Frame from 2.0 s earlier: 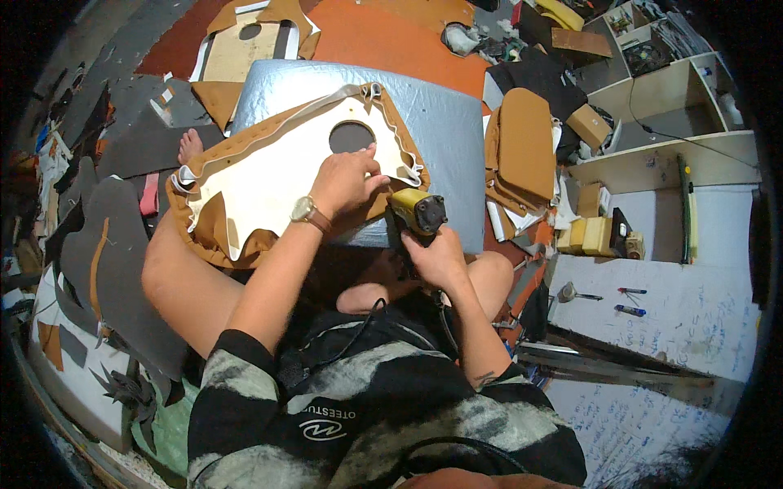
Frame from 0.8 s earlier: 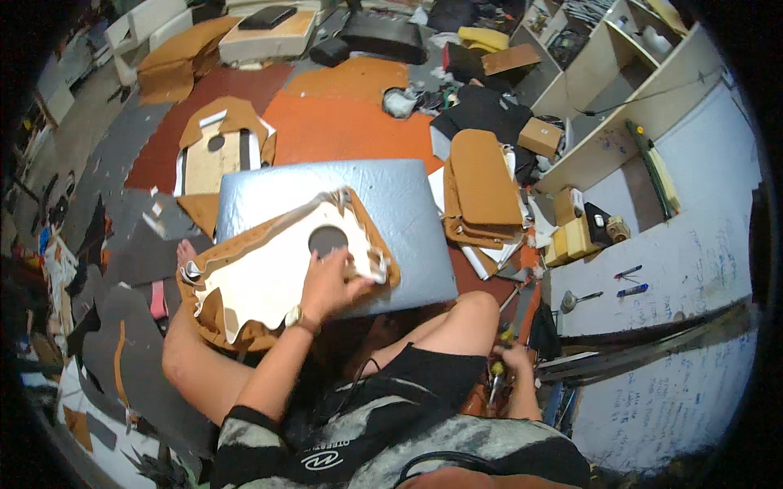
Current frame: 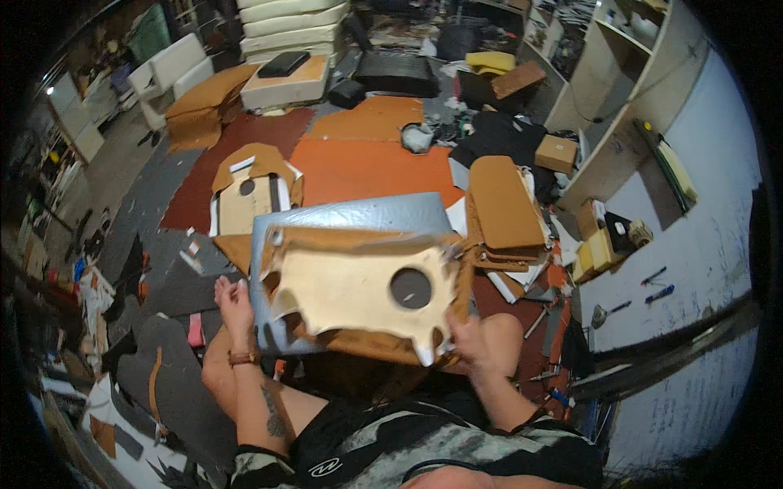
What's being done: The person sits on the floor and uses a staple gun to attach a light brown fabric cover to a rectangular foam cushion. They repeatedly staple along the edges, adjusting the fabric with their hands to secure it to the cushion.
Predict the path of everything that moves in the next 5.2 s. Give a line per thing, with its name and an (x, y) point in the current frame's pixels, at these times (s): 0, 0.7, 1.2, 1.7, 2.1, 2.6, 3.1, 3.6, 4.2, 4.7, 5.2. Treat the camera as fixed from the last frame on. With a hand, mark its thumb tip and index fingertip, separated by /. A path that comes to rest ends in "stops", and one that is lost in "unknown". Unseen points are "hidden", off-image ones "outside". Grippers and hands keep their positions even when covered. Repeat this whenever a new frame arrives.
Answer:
yellow and black staple gun: hidden hidden hidden hidden hidden hidden hidden hidden (555, 327) (441, 285) (456, 304)
plywood seat panel with stapled brown cover: (363, 293) (487, 194) stops
plywood seat panel with loose brown cover: (250, 204) (250, 204) (251, 212) (223, 199) (178, 227) (301, 199) (351, 291) (337, 292) (338, 300) (332, 299) (325, 299)
silver rectangular foam cushion: (351, 222) (355, 271) (345, 274) (349, 271) (359, 266) (412, 229) stops
left hand: (237, 282)/(236, 285) (233, 286)/(221, 280) (257, 287)/(246, 288) (168, 214)/(168, 223) (128, 94)/(141, 104) (121, 200)/(104, 192) (350, 284)/(349, 292) (435, 301)/(425, 301) (421, 329)/(408, 336) (425, 327)/(412, 333) (417, 324)/(405, 329)
right hand: (444, 312)/(438, 315) (458, 263)/(473, 252) (452, 280)/(473, 263) (439, 280)/(463, 264) (424, 271)/(451, 258) (485, 273)/(490, 270) (457, 400)/(460, 400) (480, 435)/(478, 438) (535, 344)/(539, 339) (447, 307)/(453, 297) (458, 326)/(464, 316)

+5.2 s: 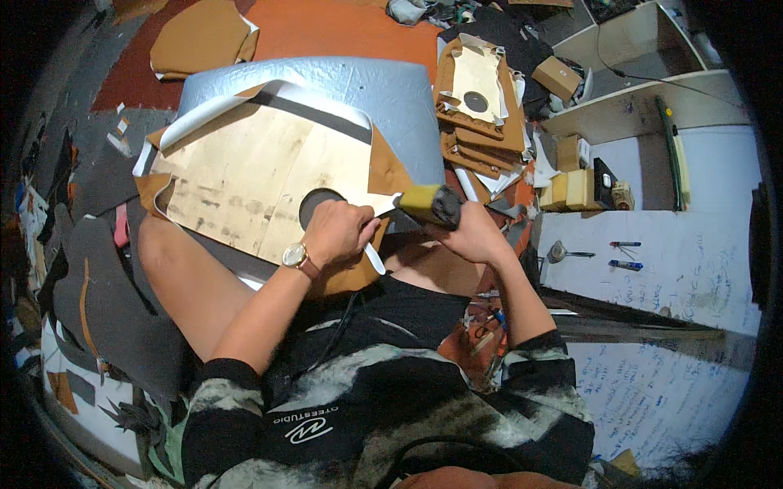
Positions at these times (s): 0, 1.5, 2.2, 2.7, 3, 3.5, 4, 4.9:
yellow and black staple gun: (428, 205) (399, 138) (402, 144) (400, 146) (401, 155) (404, 246) (423, 203) (400, 171)
plywood seat panel with loose brown cover: (267, 183) (276, 155) (274, 161) (272, 155) (261, 155) stops
left hand: (378, 222)/(363, 225) (368, 231)/(365, 220) (376, 233)/(362, 224) (367, 234)/(347, 229) (356, 233)/(333, 230) (353, 231)/(340, 231) (349, 233)/(334, 227) (364, 217)/(344, 204)
right hand: (428, 234)/(434, 221) (395, 172)/(407, 160) (398, 175)/(406, 164) (398, 177)/(404, 168) (400, 186)/(407, 174) (398, 271)/(398, 253) (408, 227)/(412, 206) (393, 198)/(406, 189)

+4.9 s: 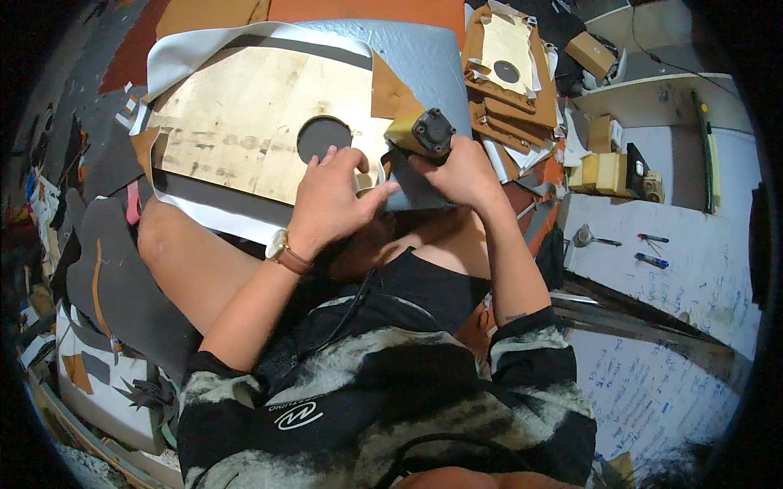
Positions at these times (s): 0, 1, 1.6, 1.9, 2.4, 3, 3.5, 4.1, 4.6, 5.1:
yellow and black staple gun: (421, 136) (444, 193) (429, 204) (435, 203) (433, 210) (443, 212) (432, 209) (423, 212) (414, 210) (404, 215)
left hand: (379, 185)/(358, 171) (373, 181)/(361, 172) (363, 185)/(353, 179) (369, 186)/(355, 177) (352, 175)/(346, 173) (377, 203)/(364, 191) (372, 195)/(363, 172) (368, 198)/(354, 196) (362, 197)/(348, 199) (359, 193)/(347, 188)
right hand: (413, 165)/(427, 156) (431, 220)/(439, 201) (419, 233)/(421, 210) (424, 230)/(424, 207) (422, 237)/(418, 211) (430, 239)/(428, 213) (419, 237)/(421, 213) (415, 242)/(413, 216) (412, 238)/(415, 219) (396, 245)/(409, 225)

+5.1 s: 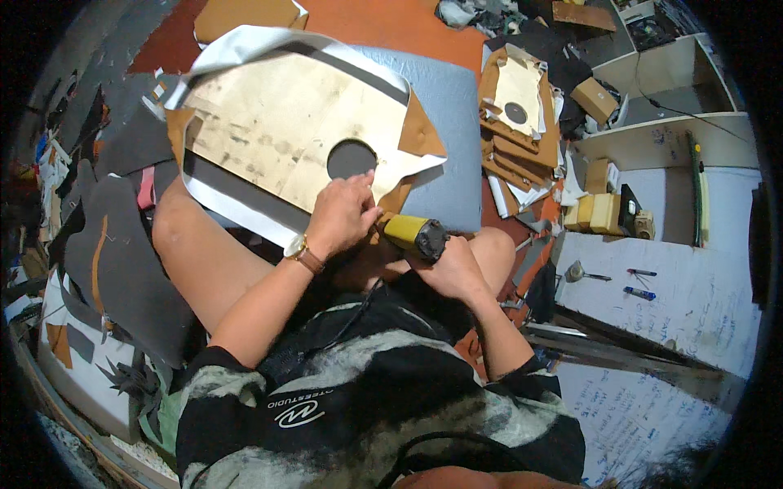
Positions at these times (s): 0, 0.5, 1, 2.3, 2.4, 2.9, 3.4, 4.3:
yellow and black staple gun: (415, 236) (438, 234) (422, 222) (414, 163) (411, 161) (411, 162) (441, 188) (404, 168)
left hand: (376, 212)/(365, 207) (379, 208)/(373, 188) (377, 204)/(373, 177) (387, 234)/(386, 206) (391, 228)/(384, 199) (389, 204)/(379, 197) (385, 204)/(373, 200) (390, 209)/(375, 210)
right hand: (405, 263)/(418, 247) (426, 259)/(429, 239) (419, 243)/(423, 227) (408, 199)/(418, 186) (407, 199)/(416, 186) (408, 198)/(415, 185) (427, 221)/(433, 203) (410, 203)/(413, 186)

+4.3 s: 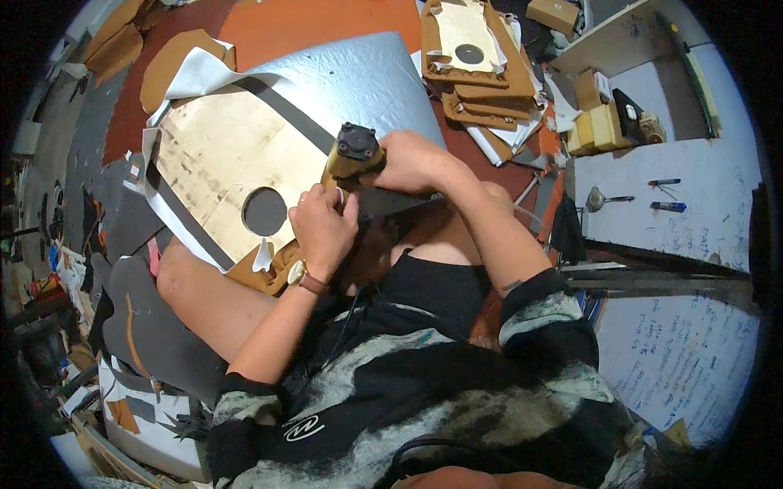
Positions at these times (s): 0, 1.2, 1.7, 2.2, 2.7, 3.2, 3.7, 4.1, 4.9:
yellow and black staple gun: (352, 154) (390, 200) (408, 175) (403, 165) (374, 148) (388, 144) (378, 153) (364, 150) (370, 152)
plywood seat panel with loose brown cover: (242, 174) (241, 177) (231, 158) (230, 158) (232, 161) (229, 156) (231, 162) (230, 159) (225, 155)
left hand: (354, 199)/(340, 206) (347, 195)/(342, 186) (352, 181)/(330, 171) (333, 158)/(323, 156) (335, 158)/(326, 153) (329, 174)/(318, 170) (331, 167)/(323, 162) (325, 161)/(306, 159) (311, 159)/(302, 153)
right hand: (370, 186)/(371, 168) (387, 224)/(398, 208) (394, 205)/(402, 187) (390, 192)/(398, 179) (373, 179)/(385, 167) (389, 182)/(390, 163) (377, 190)/(384, 172) (365, 186)/(374, 171) (370, 185)/(380, 169)

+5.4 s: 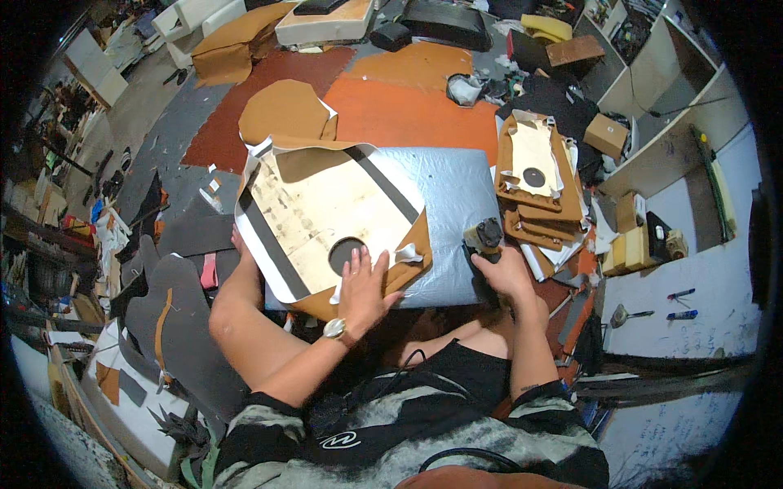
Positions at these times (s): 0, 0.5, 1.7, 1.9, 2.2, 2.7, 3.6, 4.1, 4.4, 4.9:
yellow and black staple gun: (483, 241) (473, 237) (388, 207) (391, 207) (426, 272) (415, 304) (426, 221) (407, 191) (406, 187) (417, 219)
left hand: (399, 296)/(384, 252) (396, 298)/(377, 286) (391, 290)/(368, 304) (383, 287)/(363, 300) (382, 284)/(365, 300) (383, 283)/(368, 299) (374, 308)/(351, 313) (408, 245)/(393, 253) (389, 242)/(371, 253) (382, 239)/(369, 252)
right hand: (473, 259)/(483, 256) (461, 259)/(470, 252) (392, 239)/(395, 226) (395, 239)/(398, 227) (429, 298)/(435, 289) (435, 326)/(431, 306) (426, 247)/(435, 236) (413, 219)/(417, 210) (412, 215)/(417, 207) (420, 245)/(434, 239)

